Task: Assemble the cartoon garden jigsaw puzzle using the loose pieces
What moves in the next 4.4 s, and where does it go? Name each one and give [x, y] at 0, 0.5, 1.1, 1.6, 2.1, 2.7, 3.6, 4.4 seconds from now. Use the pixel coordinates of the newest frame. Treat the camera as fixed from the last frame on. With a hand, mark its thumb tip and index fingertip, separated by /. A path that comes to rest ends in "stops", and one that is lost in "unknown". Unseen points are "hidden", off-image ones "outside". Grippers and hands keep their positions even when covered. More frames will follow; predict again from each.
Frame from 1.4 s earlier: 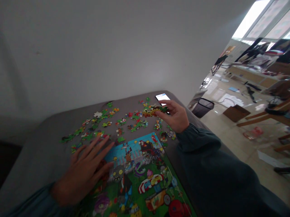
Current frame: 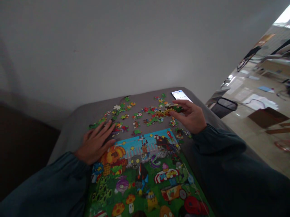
joined sunflower jigsaw section: [167, 112] [167, 111] [166, 112] [167, 113] [167, 112] [179, 99] [188, 93] [142, 155]
left hand: [114, 137]/[115, 125] [119, 140]/[120, 127] [119, 141]/[120, 127] [118, 143]/[120, 128] [117, 142]/[120, 128] [113, 140]/[119, 128] [113, 139]/[119, 127] [116, 138]/[120, 128]
right hand: [169, 112]/[171, 102] [169, 113]/[170, 103] [169, 114]/[169, 103] [168, 114]/[169, 104] [169, 112]/[171, 103] [180, 100]/[185, 94] [189, 95]/[195, 88] [144, 157]/[143, 145]

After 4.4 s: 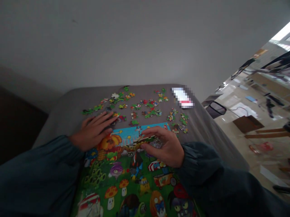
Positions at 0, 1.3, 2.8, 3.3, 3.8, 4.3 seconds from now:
joined sunflower jigsaw section: [140, 143] [102, 215] outside outside outside outside
left hand: [111, 127]/[116, 118] [116, 128]/[121, 117] stops
right hand: [141, 146]/[141, 134] [104, 212]/[104, 186] outside outside outside outside

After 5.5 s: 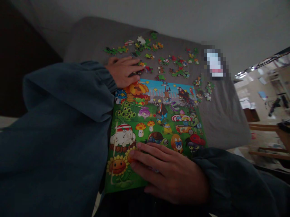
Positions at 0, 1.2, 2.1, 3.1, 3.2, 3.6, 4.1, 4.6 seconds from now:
left hand: [139, 76]/[143, 67] [143, 75]/[142, 67] [143, 75]/[142, 67] [134, 74]/[135, 59] [133, 73]/[132, 55] [101, 36]/[100, 20] unknown
right hand: [144, 190]/[132, 165] [157, 184]/[148, 169] [154, 190]/[144, 176] [201, 55]/[201, 37] [199, 53]/[198, 37] [204, 64]/[199, 58] [202, 68]/[197, 65] [198, 71]/[193, 68]

